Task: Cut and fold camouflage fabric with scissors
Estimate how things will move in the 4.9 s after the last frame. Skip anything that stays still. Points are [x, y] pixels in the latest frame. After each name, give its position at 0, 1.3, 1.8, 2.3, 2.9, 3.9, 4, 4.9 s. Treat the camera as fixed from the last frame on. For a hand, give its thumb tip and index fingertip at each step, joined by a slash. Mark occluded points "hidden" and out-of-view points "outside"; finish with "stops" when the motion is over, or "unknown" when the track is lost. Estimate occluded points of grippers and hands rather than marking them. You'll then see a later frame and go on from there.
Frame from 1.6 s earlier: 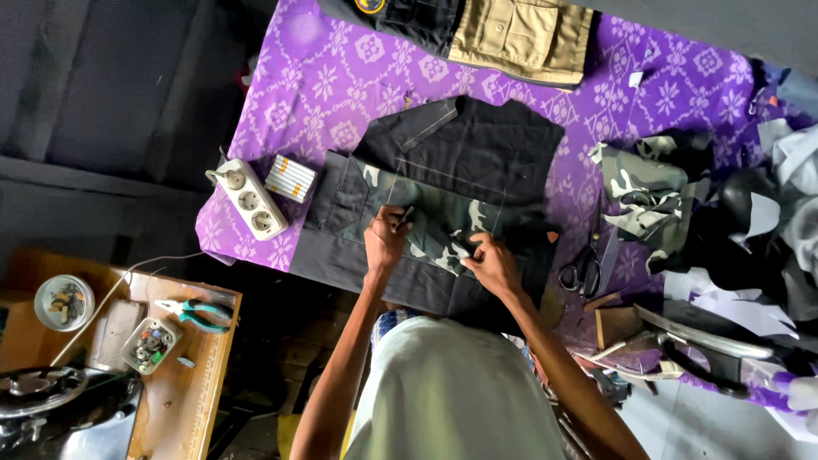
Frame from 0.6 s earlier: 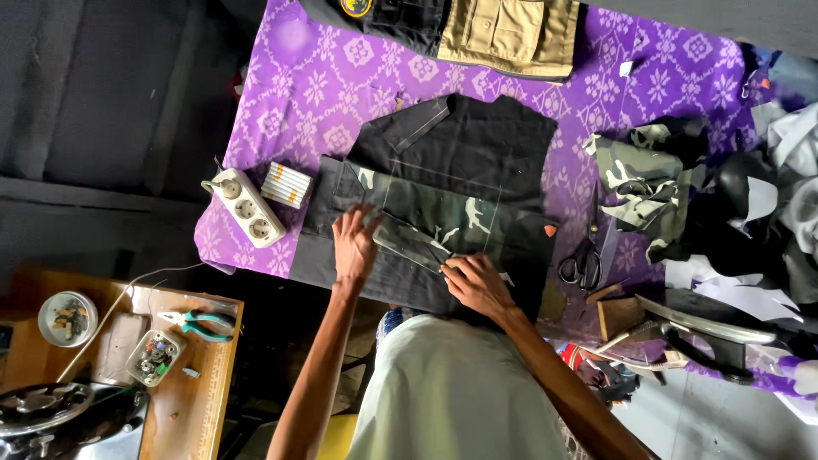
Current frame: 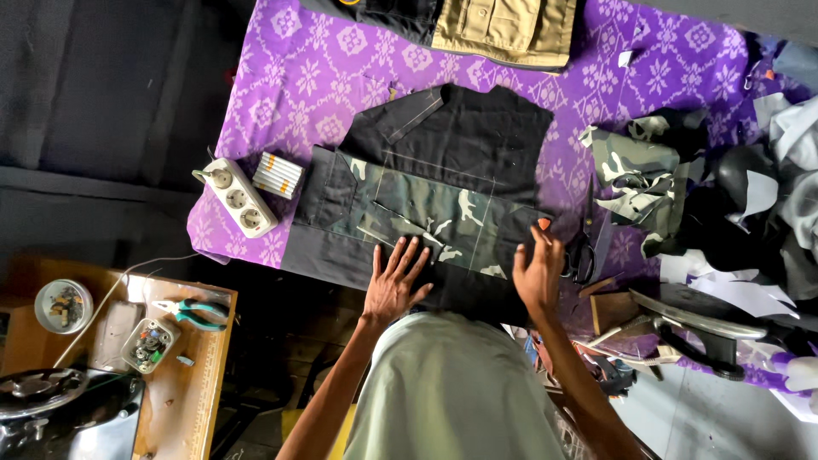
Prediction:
camouflage fabric strip: [404, 231] [397, 234] [404, 235] [423, 242] [420, 256] [405, 252] [400, 249] [407, 236]
left hand: [432, 284]/[430, 250] [381, 247]/[365, 220] [376, 243]/[398, 250] [414, 249]/[398, 237] [408, 238]/[414, 255] [385, 239]/[395, 264] [367, 240]/[385, 255] [355, 233]/[357, 241]
right hand: [523, 247]/[531, 227] [414, 255]/[422, 228] [425, 247]/[427, 238] [439, 243]/[447, 238] [437, 249]/[441, 234] [424, 262]/[418, 247] [435, 264]/[428, 258] [470, 234]/[465, 220]

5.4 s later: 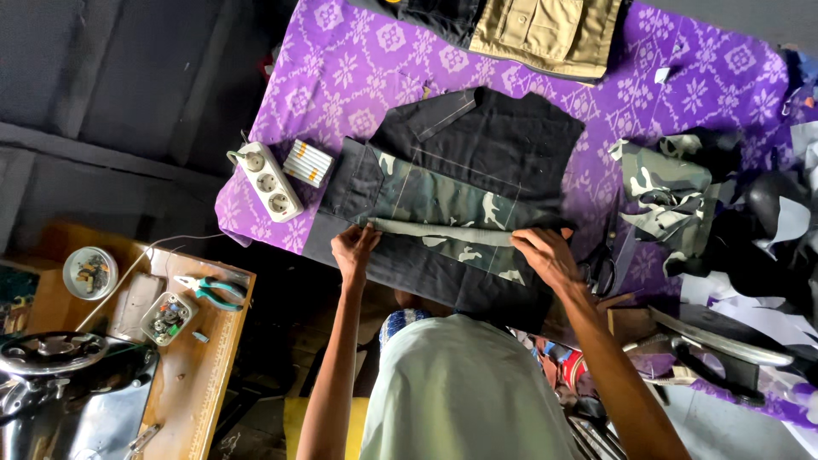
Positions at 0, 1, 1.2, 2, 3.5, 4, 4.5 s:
camouflage fabric strip: [441, 233] [445, 232] [445, 232] [445, 231] [420, 238] [434, 260] [441, 271]
left hand: [374, 223]/[374, 235] [374, 222]/[376, 230] [375, 222]/[376, 230] [373, 223]/[375, 233] [366, 227]/[365, 229] [373, 220]/[363, 210] [403, 233]/[385, 206]
right hand: [520, 244]/[512, 240] [516, 236]/[516, 233] [514, 236]/[516, 231] [514, 234]/[514, 230] [418, 238]/[418, 233] [418, 249]/[418, 247] [423, 262]/[427, 259]

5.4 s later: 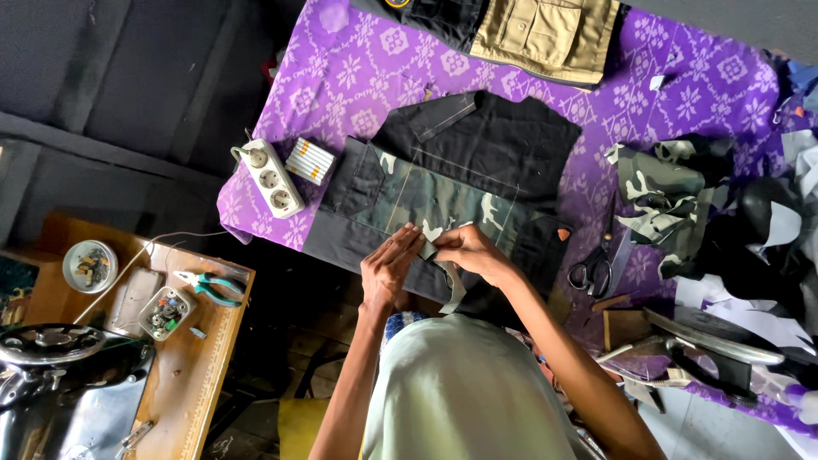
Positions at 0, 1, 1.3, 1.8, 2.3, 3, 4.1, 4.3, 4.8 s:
camouflage fabric strip: [446, 268] [452, 272] [454, 273] [455, 273] [454, 273] [455, 244] [475, 233] stops
left hand: [409, 248]/[424, 239] [406, 249]/[421, 242] [407, 248]/[423, 242] [407, 249]/[424, 241] [409, 251]/[423, 244] [401, 230]/[398, 231] [413, 233]/[410, 241] stops
right hand: [433, 258]/[428, 250] [434, 261]/[428, 256] [436, 262]/[430, 255] [435, 262]/[429, 255] [436, 266]/[429, 256] [467, 255]/[471, 259] [463, 229]/[466, 224] [462, 230]/[465, 224] [462, 233]/[458, 220]

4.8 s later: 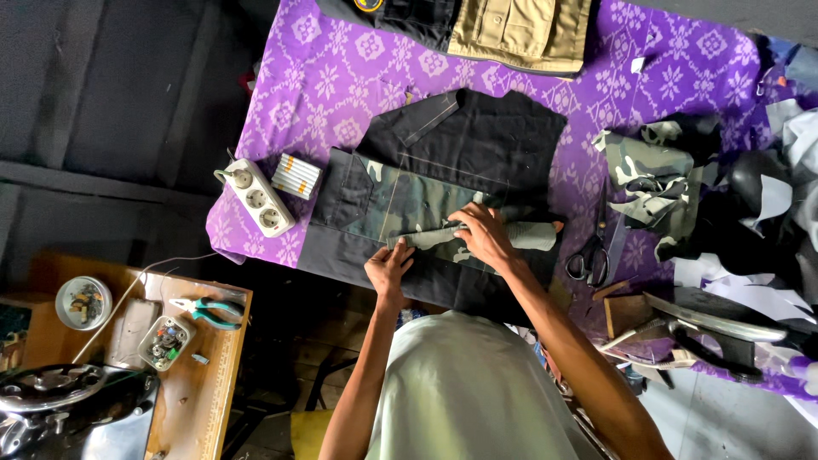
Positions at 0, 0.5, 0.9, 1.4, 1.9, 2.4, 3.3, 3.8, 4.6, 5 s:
camouflage fabric strip: [468, 233] [468, 233] [468, 231] [467, 226] [486, 226] [490, 230] [473, 250] stops
left hand: [405, 239]/[402, 247] [406, 240]/[399, 246] [458, 271]/[450, 236] [455, 262]/[447, 231] [434, 247]/[446, 224] [445, 254]/[453, 236] [427, 237]/[418, 238] [450, 255]/[461, 240] [492, 274]/[497, 246] [480, 251]/[482, 247]
right hand: [456, 235]/[450, 222] [458, 234]/[453, 219] [456, 233]/[455, 217] [477, 220]/[477, 214] [583, 243]/[599, 231] [580, 258]/[599, 247] [525, 258]/[522, 257] [523, 253]/[522, 256] [532, 260]/[532, 252] [531, 263]/[535, 253]

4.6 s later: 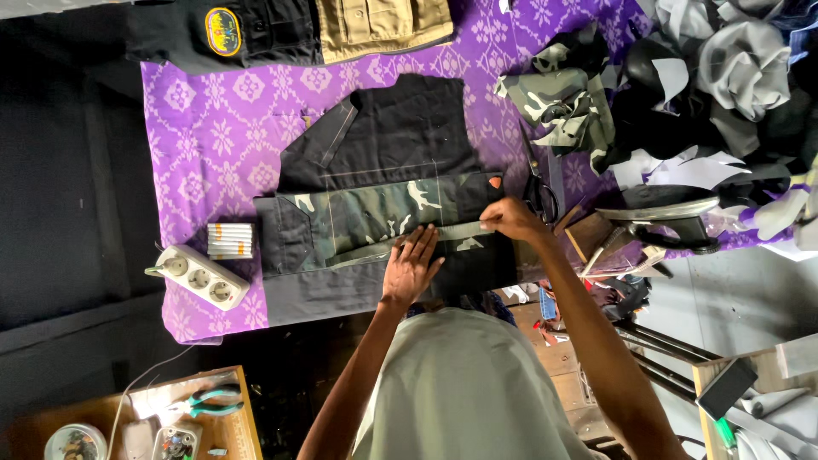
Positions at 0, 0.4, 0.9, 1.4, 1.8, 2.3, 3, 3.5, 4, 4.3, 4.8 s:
camouflage fabric strip: [422, 240] [421, 238] [424, 241] [420, 240] [419, 240] [418, 241] [414, 243] [421, 288] [472, 247] [485, 224] [481, 218]
black-handled scissors: [538, 187] [538, 187] [535, 186] [491, 248] [460, 291] [446, 295] [441, 280] [475, 269] [549, 223] [554, 205] [511, 207]
left hand: [445, 258]/[438, 231] [428, 240]/[429, 235] [428, 240]/[431, 236] [428, 241]/[430, 236] [423, 241]/[427, 236] [424, 241]/[426, 233] [426, 240]/[422, 233] [462, 279]/[458, 279] [426, 254]/[426, 248] [441, 224]/[431, 226] [439, 230]/[434, 228]
right hand: [480, 227]/[478, 220] [480, 230]/[482, 219] [531, 206]/[545, 183] [479, 286]/[497, 250] [461, 320]/[465, 292] [441, 320]/[447, 294] [437, 309]/[444, 286] [450, 292]/[471, 272] [523, 242]/[549, 228] [536, 239]/[562, 217] [501, 231]/[523, 216]

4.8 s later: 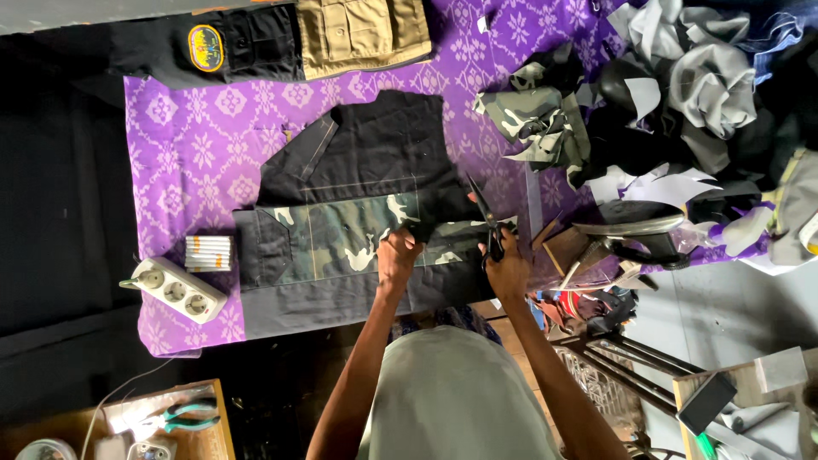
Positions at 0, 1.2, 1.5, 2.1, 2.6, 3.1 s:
black-handled scissors: [489, 222] [488, 299] [485, 298] [482, 287] [483, 277] [506, 247]
left hand: [419, 245]/[414, 242] [456, 251]/[464, 230] [457, 252]/[465, 232] [457, 254]/[466, 234] [458, 253]/[468, 234] [445, 249]/[450, 222]
right hand: [481, 246]/[502, 231] [488, 327]/[493, 303] [480, 322]/[488, 298] [476, 308]/[485, 281] [477, 294]/[487, 265] [496, 272]/[512, 244]

